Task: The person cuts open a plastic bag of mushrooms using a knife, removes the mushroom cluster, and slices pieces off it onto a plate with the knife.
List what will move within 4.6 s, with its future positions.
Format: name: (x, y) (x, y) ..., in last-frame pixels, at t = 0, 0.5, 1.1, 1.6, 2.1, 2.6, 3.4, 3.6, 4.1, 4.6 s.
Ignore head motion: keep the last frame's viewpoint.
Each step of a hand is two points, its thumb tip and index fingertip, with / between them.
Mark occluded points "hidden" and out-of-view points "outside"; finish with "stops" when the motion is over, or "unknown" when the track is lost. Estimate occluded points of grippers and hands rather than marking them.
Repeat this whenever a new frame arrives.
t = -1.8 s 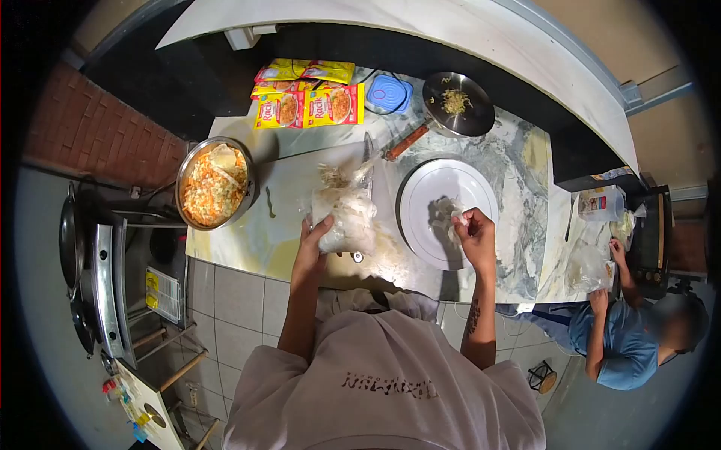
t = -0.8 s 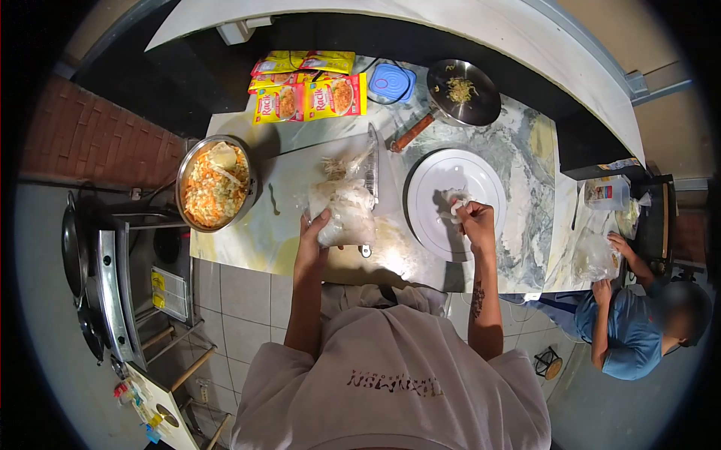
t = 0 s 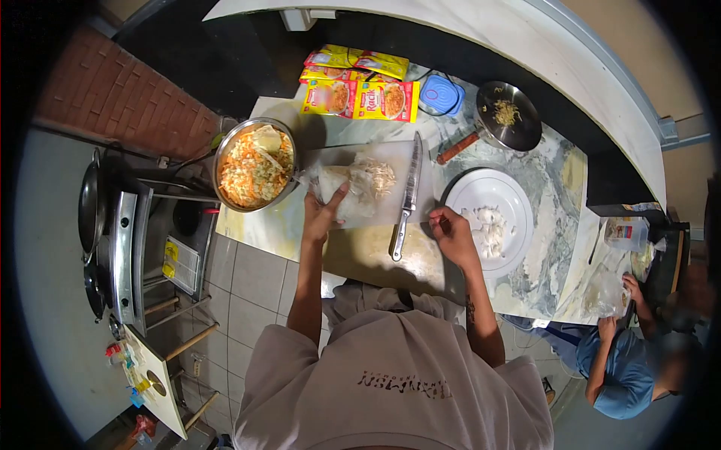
kitchen knife: (409, 197) (409, 197) (412, 197) (415, 201) (407, 211) (356, 220) (330, 221) (335, 223) stops
left hand: (346, 185)/(333, 175) (340, 187)/(319, 183) (352, 217)/(306, 173) (346, 220)/(334, 171) (347, 227)/(328, 178) (333, 223)/(328, 173) (334, 214)/(324, 178) stops
right hand: (436, 225)/(434, 218) (410, 217)/(418, 216) (404, 223)/(415, 228) (411, 227)/(418, 225) (411, 239)/(416, 242) (372, 260)/(375, 235) (346, 278)/(351, 238) (347, 280)/(351, 240) (347, 278)/(353, 240) (350, 274)/(354, 240)

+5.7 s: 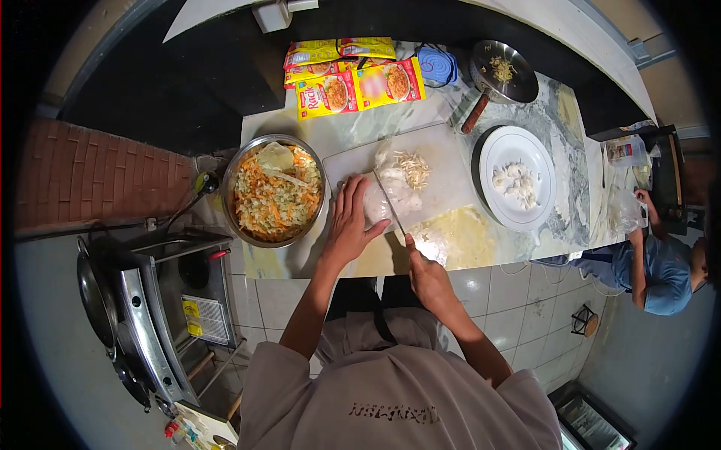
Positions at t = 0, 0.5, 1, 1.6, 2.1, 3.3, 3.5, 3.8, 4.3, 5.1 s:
kitchen knife: (398, 219) (396, 219) (401, 222) (403, 214) (402, 211) (439, 209) (452, 214) (446, 215) (444, 206) (477, 223)
clear plastic mushroom bag: (385, 196) (386, 197) (385, 200) (385, 202) (384, 202) (385, 198) (388, 205) (383, 211) (388, 221) (419, 262)
white mushroom cluster: (402, 191) (403, 191) (403, 195) (403, 197) (402, 196) (398, 194) (400, 202) (395, 206) (396, 213) (435, 250)
left hand: (386, 222)/(364, 180) (390, 220)/(366, 177) (390, 221)/(370, 179) (391, 227)/(370, 177) (389, 225)/(373, 176) (382, 227)/(369, 171) (383, 235)/(374, 180) (381, 238)/(369, 183) (399, 253)/(383, 190) (418, 276)/(425, 224)
right hand: (411, 271)/(411, 233) (412, 267)/(410, 231) (416, 271)/(417, 236) (420, 267)/(419, 227) (417, 264)/(418, 223) (450, 256)/(455, 225) (456, 260)/(463, 232) (451, 257)/(451, 239) (426, 251)/(434, 236) (431, 284)/(455, 245)

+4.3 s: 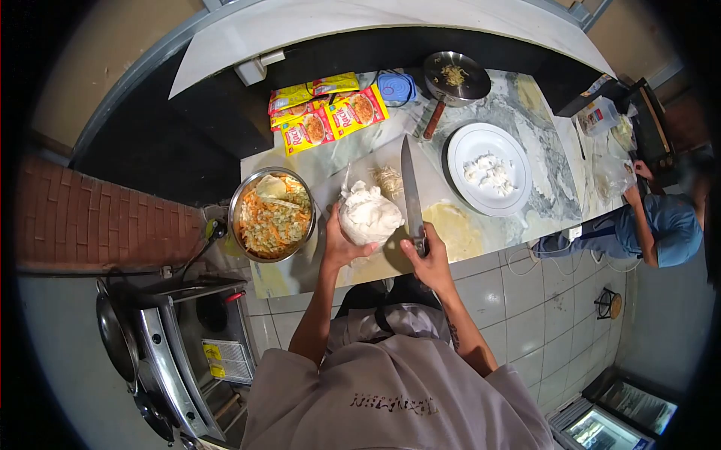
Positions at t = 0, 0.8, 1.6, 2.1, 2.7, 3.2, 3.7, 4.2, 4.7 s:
kitchen knife: (412, 200) (435, 202) (462, 202) (447, 195) (407, 208) (390, 211) (386, 219) (380, 219) (379, 220)
clear plastic mushroom bag: (365, 220) (392, 246) (420, 228) (410, 225) (361, 217) stops
white mushroom cluster: (371, 213) (404, 234) (436, 219) (420, 214) (372, 207) (368, 206) (365, 212) (372, 208) (375, 206)
left hand: (378, 245)/(358, 197) (392, 256)/(394, 215) (413, 222)/(418, 198) (410, 229)/(405, 201) (367, 217)/(355, 199) (380, 225)/(341, 198) (376, 237)/(339, 203) stops
right hand: (403, 242)/(410, 229) (405, 262)/(423, 227) (441, 230)/(446, 211) (427, 227)/(439, 207) (418, 236)/(421, 234) (409, 245)/(410, 233) (409, 253)/(408, 239) stops

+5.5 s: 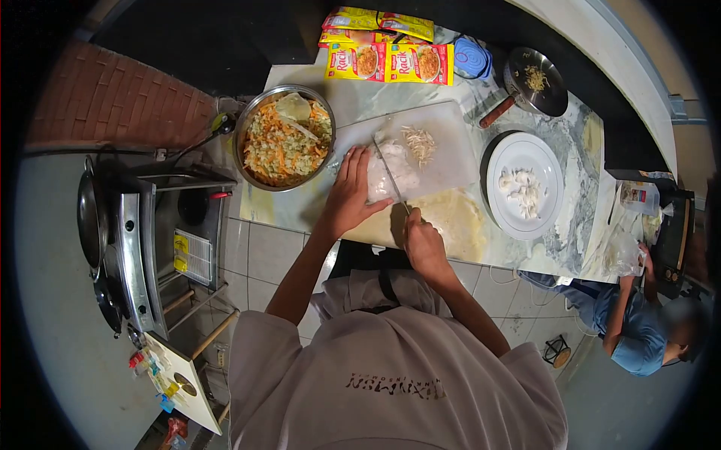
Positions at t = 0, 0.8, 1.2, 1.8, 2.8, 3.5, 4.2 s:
kitchen knife: (395, 187) (394, 187) (394, 187) (393, 186) (391, 183) (390, 184) (454, 149)
left hand: (390, 200)/(369, 150) (390, 188)/(368, 143) (391, 160)/(380, 130) (376, 137)/(358, 133) (371, 138)/(354, 137) (389, 197)/(358, 153) (386, 201)/(365, 149)
right hand: (406, 230)/(415, 223) (406, 227)/(412, 221) (407, 226)/(413, 221) (405, 228)/(412, 221) (400, 219)/(408, 218) (400, 220)/(409, 214) (454, 185)/(463, 179)

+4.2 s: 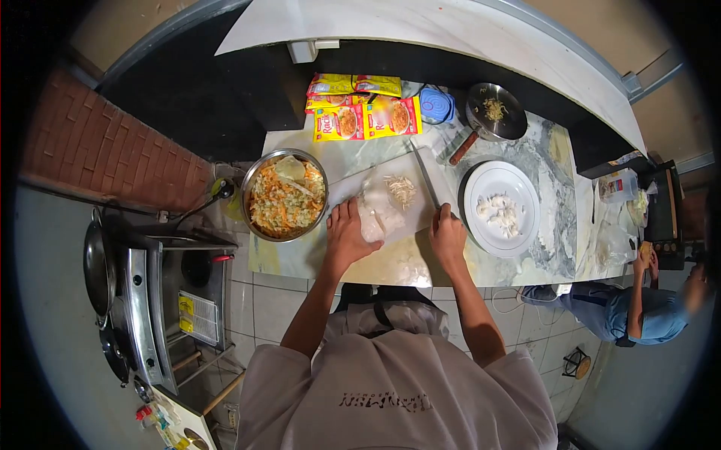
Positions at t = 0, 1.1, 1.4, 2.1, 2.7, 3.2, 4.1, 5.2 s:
clear plastic mushroom bag: (377, 214) (366, 218) (364, 217) (371, 221) (380, 216) (369, 217) (361, 232) (492, 253)
white mushroom cluster: (386, 207) (375, 202) (374, 201) (419, 215) (446, 242) (452, 253) (460, 261) (528, 301)
left hand: (378, 242)/(354, 199) (372, 239)/(354, 196) (370, 241)/(353, 195) (371, 241)/(364, 191) (377, 238)/(376, 184) (378, 235)/(369, 184) (362, 208)/(363, 203) (514, 223)/(514, 205)
right hand: (435, 219)/(442, 213) (374, 218)/(381, 181) (372, 218)/(378, 190) (417, 226)/(424, 192) (443, 251)/(457, 219) (448, 261)/(462, 232) (457, 269)/(472, 239) (521, 307)/(541, 284)

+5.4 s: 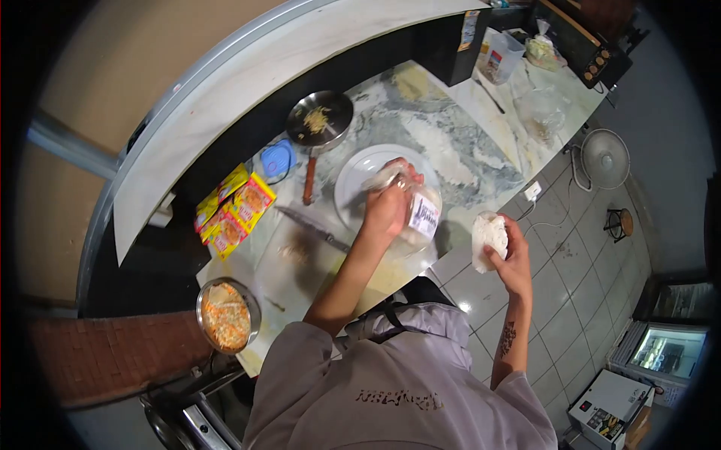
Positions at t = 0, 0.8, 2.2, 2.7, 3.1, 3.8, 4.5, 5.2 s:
kitchen knife: (321, 233) (321, 233) (321, 233) (297, 215) (352, 240) (366, 210) (357, 197) (373, 190)
clear plastic mushroom bag: (417, 213) (476, 126) stops
white mushroom cluster: (489, 241) (481, 177) (313, 225) (287, 240) (295, 247) (380, 220) (365, 218) (372, 218)
left hand: (407, 177)/(404, 163) (436, 154)/(430, 142) (319, 227)/(311, 210) (279, 244)/(288, 222) (285, 253)/(301, 226) (378, 228)/(376, 208) (364, 223)/(361, 204) (374, 225)/(374, 211)
right hand: (486, 249)/(494, 216) (479, 184)/(484, 157) (344, 246)/(342, 236) (338, 258)/(336, 241) (390, 260)/(395, 259) (392, 233)/(395, 195) (383, 219)/(381, 198) (394, 208)/(389, 204)

